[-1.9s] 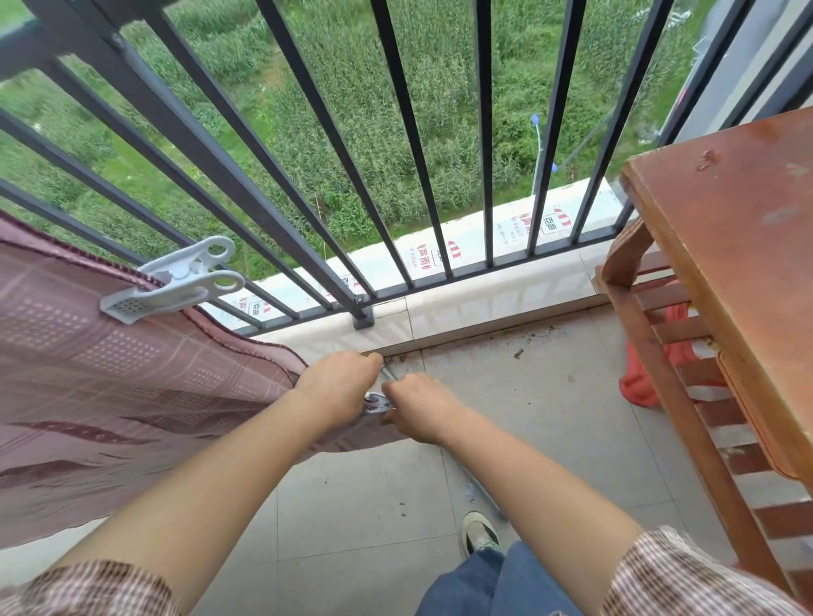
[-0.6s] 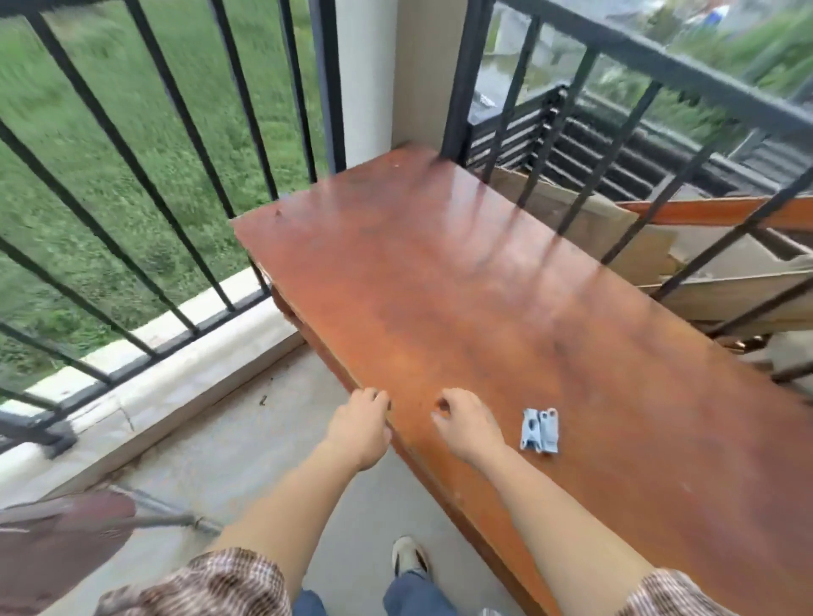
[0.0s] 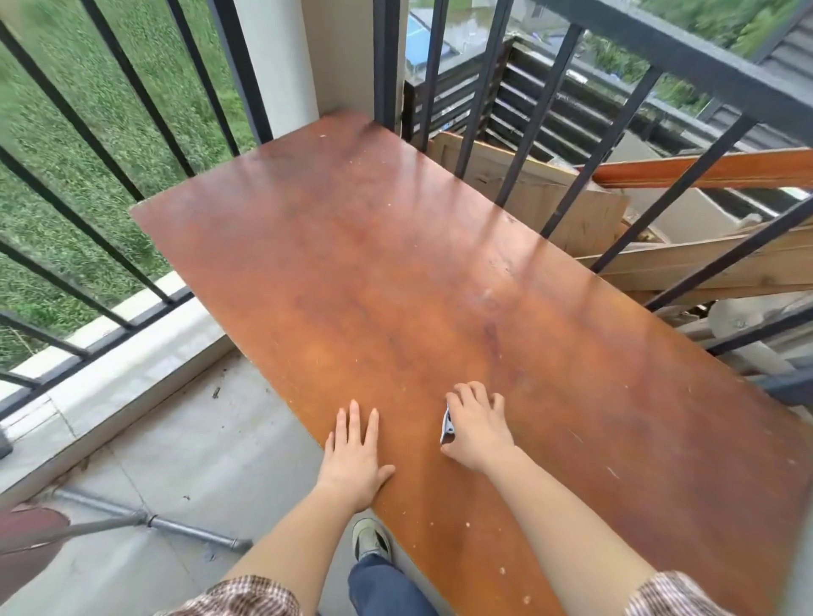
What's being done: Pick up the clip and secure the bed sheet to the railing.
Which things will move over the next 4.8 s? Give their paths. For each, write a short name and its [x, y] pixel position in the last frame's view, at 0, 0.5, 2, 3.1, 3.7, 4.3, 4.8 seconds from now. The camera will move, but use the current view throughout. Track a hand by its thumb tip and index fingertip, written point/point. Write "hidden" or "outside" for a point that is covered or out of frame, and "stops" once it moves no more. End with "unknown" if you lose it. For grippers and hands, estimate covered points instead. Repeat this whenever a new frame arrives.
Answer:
pale blue plastic clip: [447, 425] [415, 415] hidden hidden hidden hidden hidden
left hand: [391, 457]/[369, 403] [375, 455]/[360, 408] unknown
right hand: [446, 435]/[449, 394] [411, 420]/[418, 396] unknown

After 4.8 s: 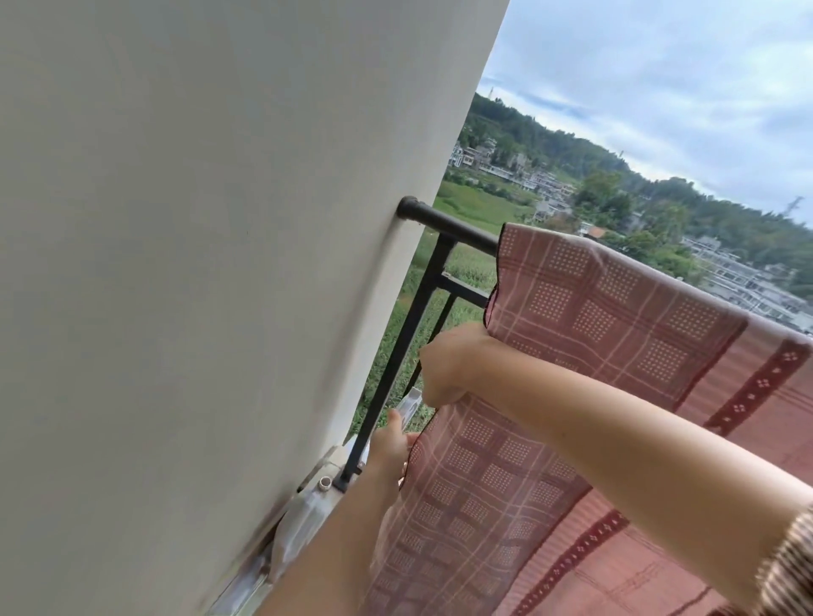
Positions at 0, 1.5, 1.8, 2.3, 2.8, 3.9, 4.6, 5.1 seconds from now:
pale blue plastic clip: [409, 405] [415, 409] [422, 411] [436, 414] hidden hidden hidden hidden
pink patterned bed sheet: [597, 445] [586, 478] [598, 491] [609, 471] stops
left hand: [392, 409]/[415, 427] [398, 399]/[395, 382] [400, 419]/[375, 391] [499, 576]/[505, 575] outside unknown
right hand: [438, 380]/[445, 381] [440, 370]/[441, 384] [413, 397]/[400, 394] [556, 573]/[542, 531] outside unknown

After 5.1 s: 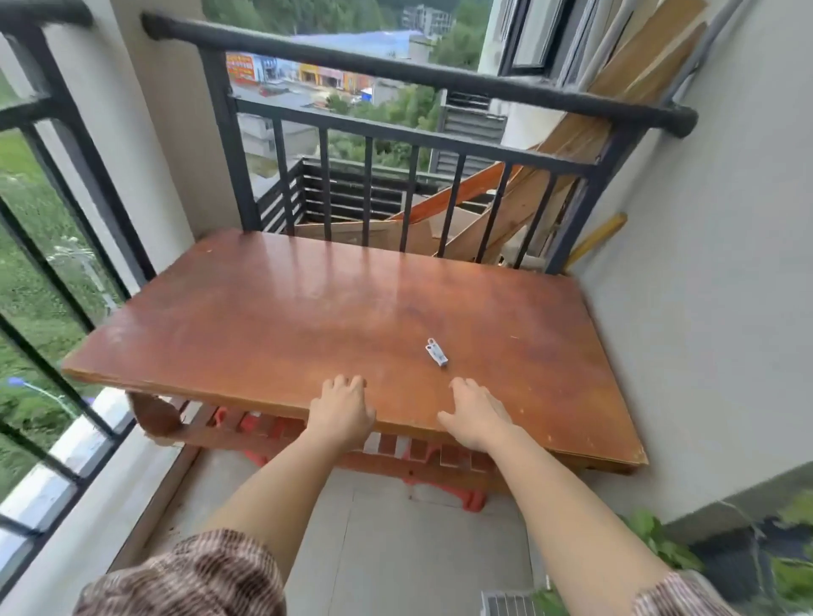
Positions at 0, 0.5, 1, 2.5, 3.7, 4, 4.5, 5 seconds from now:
left hand: [368, 401]/[361, 381] [375, 374]/[362, 360] [373, 375]/[357, 360] unknown
right hand: [441, 409]/[452, 387] [435, 354]/[447, 354] [429, 347]/[438, 351] unknown

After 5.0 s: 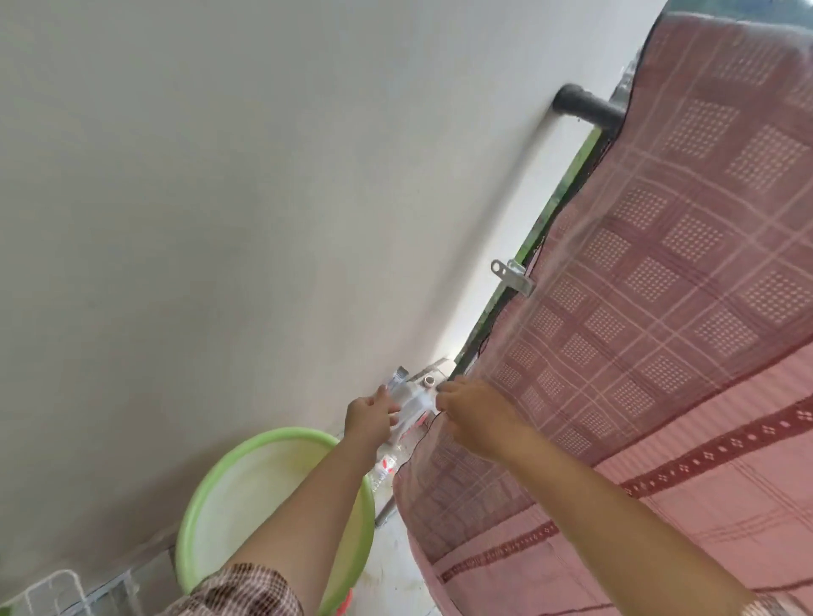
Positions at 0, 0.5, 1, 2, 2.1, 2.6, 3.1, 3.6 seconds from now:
pale blue plastic clip: [396, 380] [435, 380] [443, 377] [418, 392] [419, 395] [429, 394] [432, 397] [435, 402]
pink patterned bed sheet: [648, 343] [625, 362] [600, 379] [566, 406] [564, 406] [577, 398] stops
left hand: [383, 386]/[398, 409] [426, 381]/[435, 395] [434, 381]/[437, 391] [411, 399]/[408, 401] [412, 402]/[410, 402] [419, 400]/[418, 387] [425, 403]/[426, 390] [426, 402]/[428, 394]
right hand: [453, 409]/[441, 409] [463, 378]/[479, 363] [467, 361]/[459, 360] [464, 383]/[459, 381] [462, 373]/[456, 377] [460, 371]/[456, 381] [456, 379]/[450, 375] [458, 372]/[451, 373]

